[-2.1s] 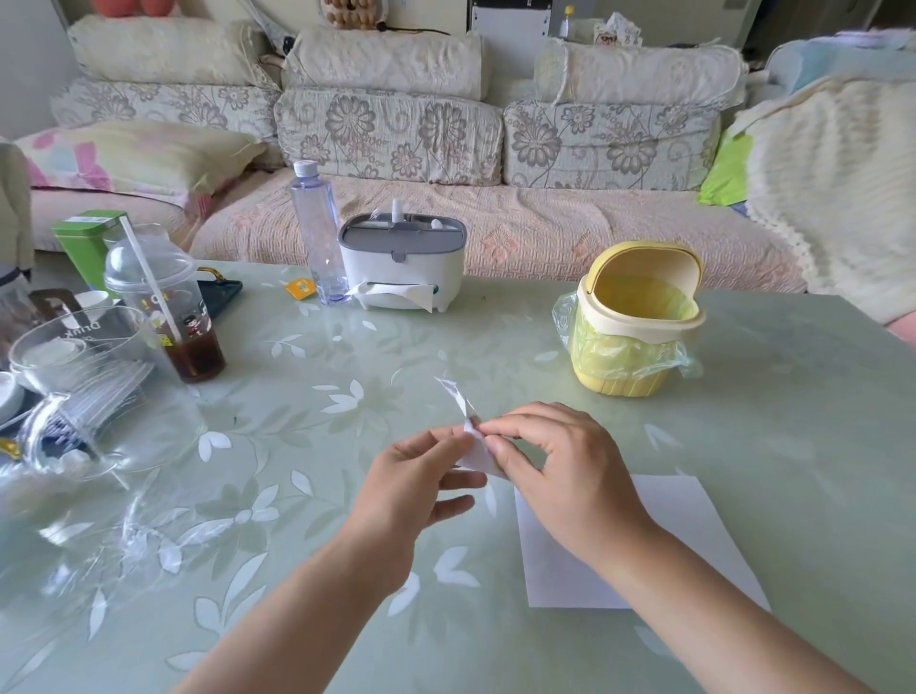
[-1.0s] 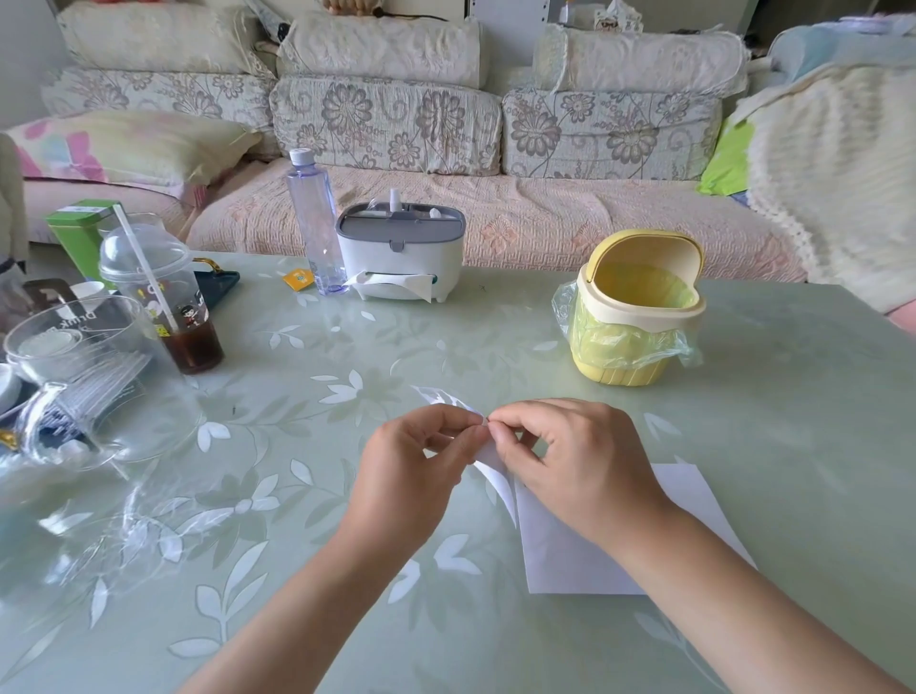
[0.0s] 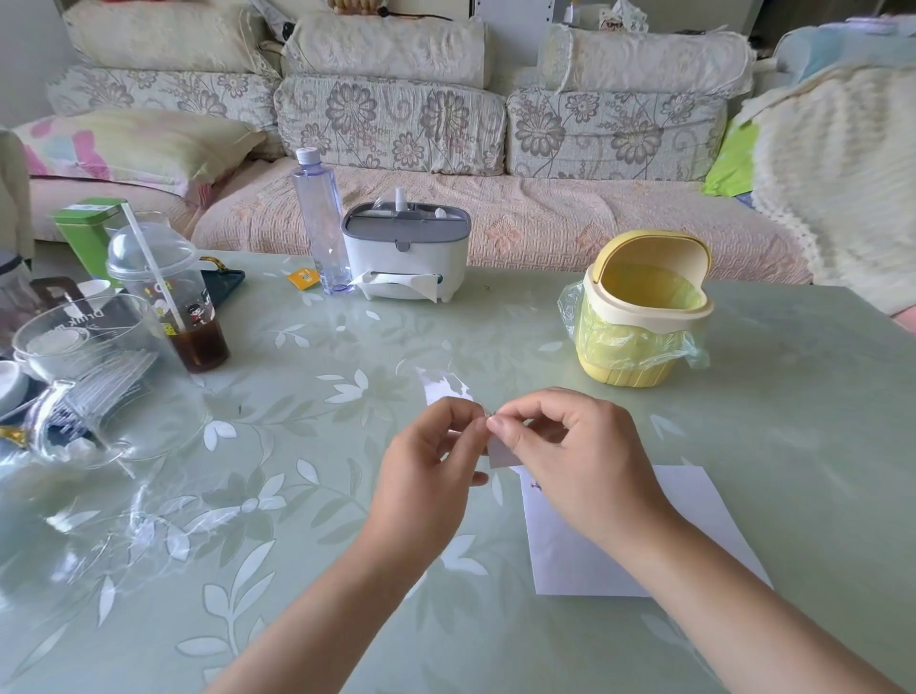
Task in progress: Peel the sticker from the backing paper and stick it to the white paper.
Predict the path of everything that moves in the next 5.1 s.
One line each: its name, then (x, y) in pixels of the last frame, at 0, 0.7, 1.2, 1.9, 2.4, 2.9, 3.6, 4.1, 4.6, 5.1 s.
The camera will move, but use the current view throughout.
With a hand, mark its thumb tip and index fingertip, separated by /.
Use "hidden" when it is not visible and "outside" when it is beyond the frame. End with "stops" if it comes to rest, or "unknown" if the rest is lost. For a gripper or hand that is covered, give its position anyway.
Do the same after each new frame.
cartoon sticker sheet: (479, 419) (492, 418) (504, 460) (497, 462) (502, 489) (509, 466) (495, 425) (501, 435) (488, 417) (478, 398)
left hand: (483, 422)/(493, 438) (489, 427)/(502, 439) (483, 428)/(492, 448) (511, 421)/(507, 428) (497, 423)/(499, 440) (502, 431)/(507, 431) (476, 408)/(502, 428) (488, 420)/(506, 433) (486, 419)/(506, 436) (476, 415)/(488, 422)
right hand: (494, 415)/(497, 425) (514, 411)/(511, 420) (519, 433)/(489, 412) (522, 418)/(521, 415) (517, 428)/(520, 430) (516, 433)/(527, 435) (507, 405)/(510, 384) (501, 417)/(504, 432) (502, 412)/(509, 430) (498, 423)/(490, 391)

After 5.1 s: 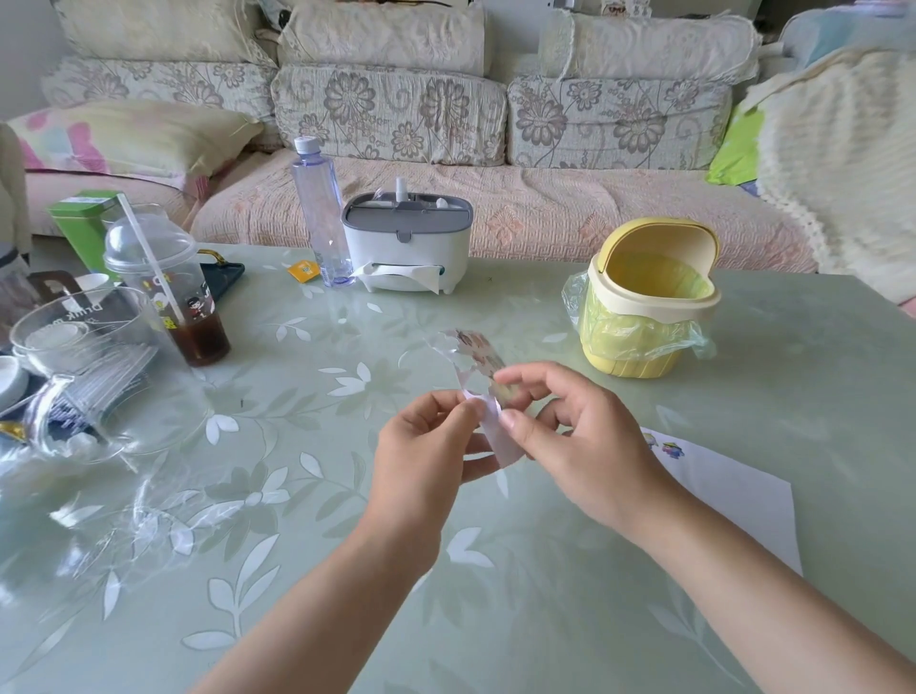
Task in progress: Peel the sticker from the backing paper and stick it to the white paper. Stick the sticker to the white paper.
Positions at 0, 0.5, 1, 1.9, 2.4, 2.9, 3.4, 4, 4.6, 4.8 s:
cartoon sticker sheet: (484, 389) (496, 435) (483, 397) (480, 476) stops
white paper: (704, 495) (704, 495) (704, 495) (707, 491) (679, 523) stops
pink cartoon sticker: hidden hidden (502, 396) (572, 423) (606, 435) (640, 456) (630, 463) (630, 468) hidden hidden
left hand: (482, 407)/(493, 414) (475, 408)/(488, 419) (486, 411)/(486, 390) (430, 447)/(390, 386) (577, 496)/(585, 452) (588, 522)/(588, 499) (627, 524)/(630, 492) (623, 522)/(629, 488) (623, 508)/(616, 485) (621, 507)/(617, 485)
right hand: (504, 415)/(495, 382) (504, 427)/(518, 427) (496, 398)/(502, 411) (588, 447)/(567, 417) (612, 436)/(611, 442) (641, 459)/(645, 474) (623, 457)/(640, 475) (627, 462)/(652, 478) (665, 507)/(646, 495) (657, 504)/(629, 472)

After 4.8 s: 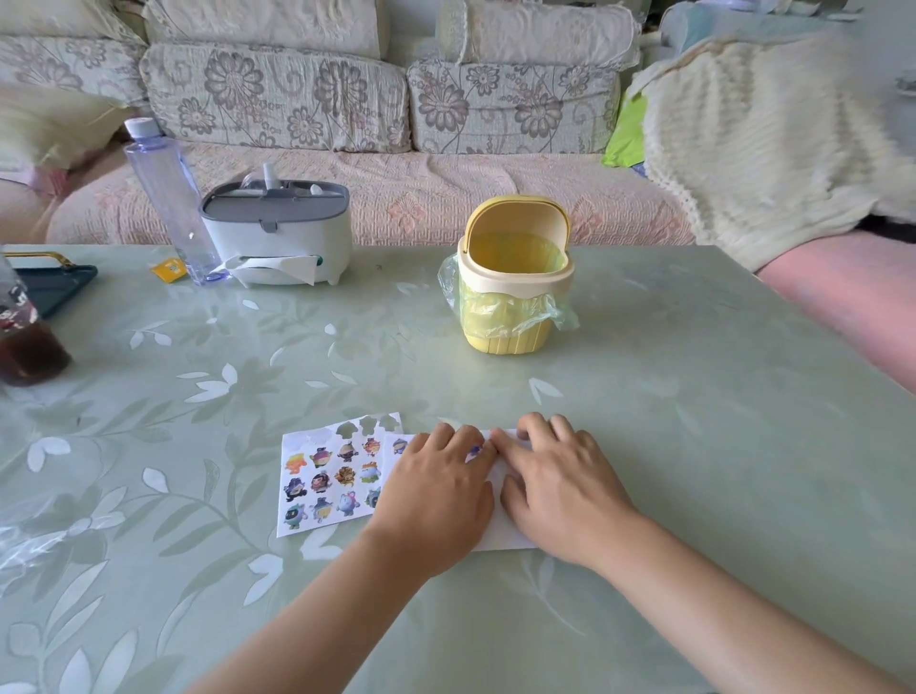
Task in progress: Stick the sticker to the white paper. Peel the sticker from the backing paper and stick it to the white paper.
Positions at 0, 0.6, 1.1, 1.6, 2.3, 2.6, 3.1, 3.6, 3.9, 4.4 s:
cartoon sticker sheet: (338, 474) (338, 474) (338, 474) (338, 474) (338, 474) (341, 475) (281, 481) (315, 426) (340, 425) (374, 424)
left hand: (481, 481)/(485, 460) (489, 480)/(483, 452) (476, 489)/(459, 420) (463, 498)/(430, 422) (438, 476)/(426, 414) (346, 463)/(354, 419) (279, 501)/(278, 455) (274, 440)/(282, 448) (329, 427)/(340, 442) (360, 424)/(372, 434)
right hand: (513, 473)/(496, 445) (513, 487)/(499, 439) (513, 482)/(498, 431) (485, 501)/(496, 423) (459, 482)/(475, 414) (376, 480)/(368, 409) (299, 525)/(297, 431) (348, 443)/(340, 384) (354, 438)/(342, 398) (385, 422)/(378, 423)

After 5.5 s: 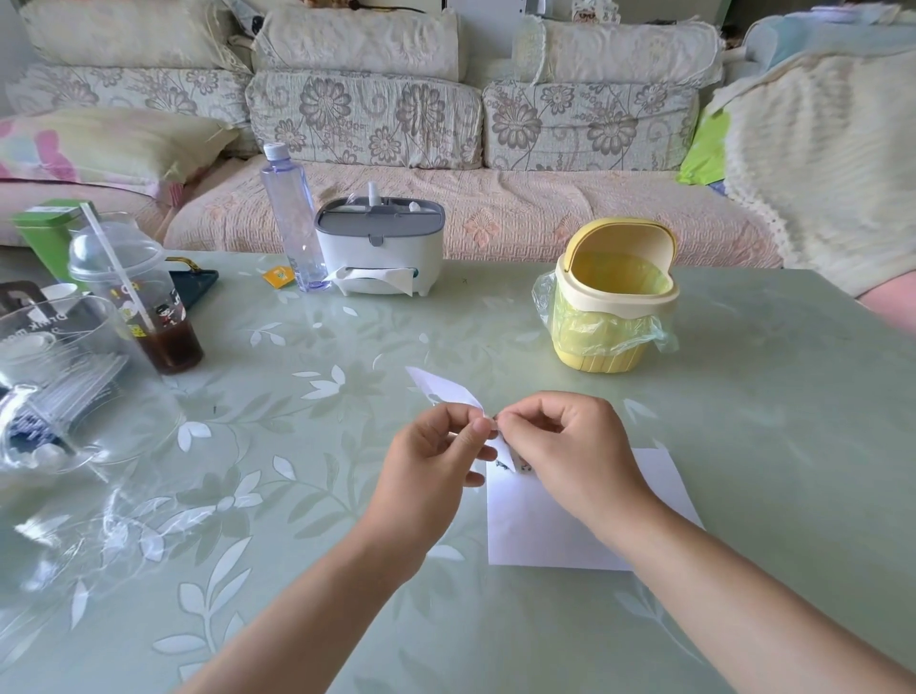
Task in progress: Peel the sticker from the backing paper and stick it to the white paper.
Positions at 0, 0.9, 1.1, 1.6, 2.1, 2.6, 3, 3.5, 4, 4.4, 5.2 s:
cartoon sticker sheet: (469, 408) (481, 410) (495, 419) (506, 478) (527, 490) (524, 488) (524, 476) (526, 476) (521, 468) (529, 463) (512, 447)
left hand: (483, 421)/(491, 434) (482, 410)/(494, 427) (482, 411)/(496, 432) (486, 412)/(507, 427) (488, 409)/(510, 415) (488, 408)/(503, 424) (489, 406)/(501, 424) (483, 409)/(498, 425) (490, 400)/(500, 402) (485, 406)/(498, 414) (504, 415)/(502, 407)
right hand: (506, 420)/(500, 436) (502, 409)/(497, 427) (504, 410)/(489, 374) (502, 411)/(484, 387) (502, 405)/(489, 402) (501, 407)/(500, 417) (505, 398)/(504, 407) (509, 394)/(507, 415) (502, 406)/(504, 414) (504, 397)/(502, 416) (502, 407)/(504, 411)

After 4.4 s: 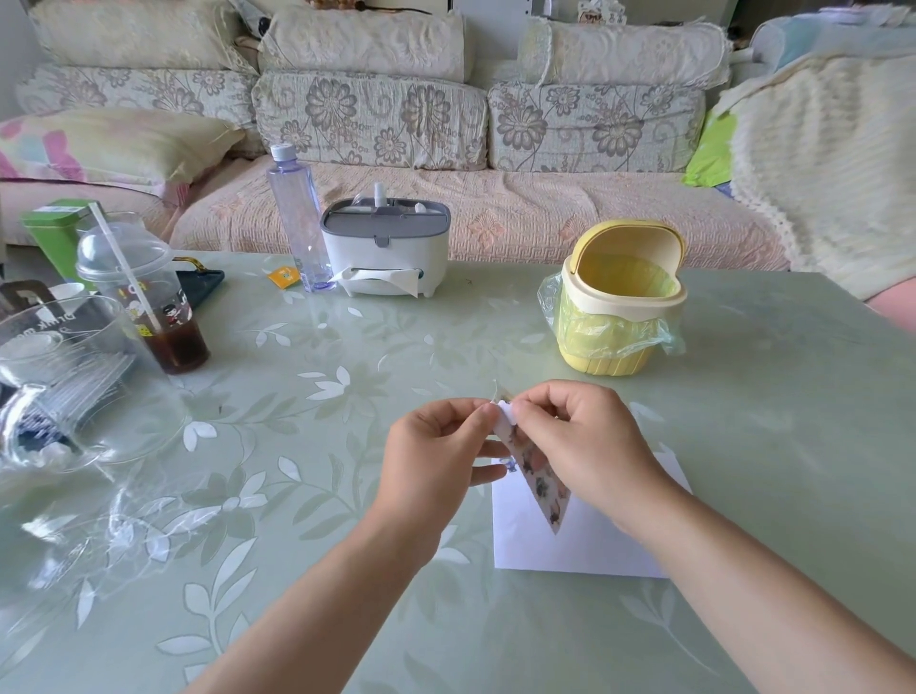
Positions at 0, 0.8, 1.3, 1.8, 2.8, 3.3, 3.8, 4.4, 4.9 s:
cartoon sticker sheet: (535, 467) (518, 450) (507, 466) (509, 486) (507, 518) (498, 523) (497, 511) (505, 401) (472, 360)
left hand: (492, 409)/(505, 417) (510, 418)/(508, 410) (489, 399)/(506, 403) (481, 414)/(507, 404) (472, 448)/(480, 440) (466, 450)/(474, 440) (479, 439)/(485, 431) (492, 424)/(489, 411) (473, 414)/(484, 435)
right hand: (511, 400)/(509, 419) (508, 410)/(510, 414) (500, 405)/(501, 391) (499, 407)/(497, 401) (494, 432)/(494, 452) (473, 441)/(479, 455) (485, 431)/(483, 431) (488, 405)/(481, 424) (487, 418)/(489, 435)

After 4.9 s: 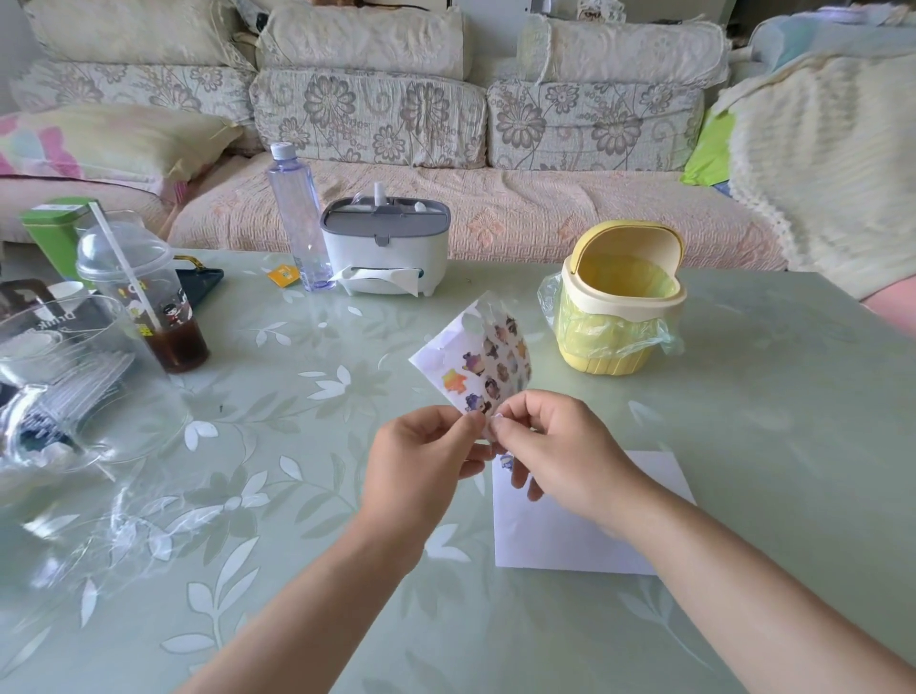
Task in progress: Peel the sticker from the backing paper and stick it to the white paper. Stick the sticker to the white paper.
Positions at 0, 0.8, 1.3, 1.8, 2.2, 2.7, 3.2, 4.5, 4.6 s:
cartoon sticker sheet: (475, 361) (474, 368) (478, 368) (477, 379) (470, 443) (486, 437) stops
teal cartoon sticker: hidden (494, 429) (504, 431) (502, 437) (500, 422) (521, 437) (595, 436) (628, 471) (631, 471)
left hand: (475, 414)/(486, 435) (472, 413)/(477, 437) (483, 426)/(492, 426) (448, 407)/(462, 418) (442, 422)/(436, 408) (510, 431)/(516, 445) (587, 434)/(591, 436) (616, 504)/(612, 480) (620, 502)/(620, 469)
right hand: (488, 418)/(491, 435) (487, 423)/(490, 426) (496, 425)/(495, 428) (491, 426)/(492, 430) (533, 442)/(493, 421) (551, 436)/(529, 409) (604, 429)/(606, 443) (625, 461)/(650, 433) (635, 460)/(638, 450)

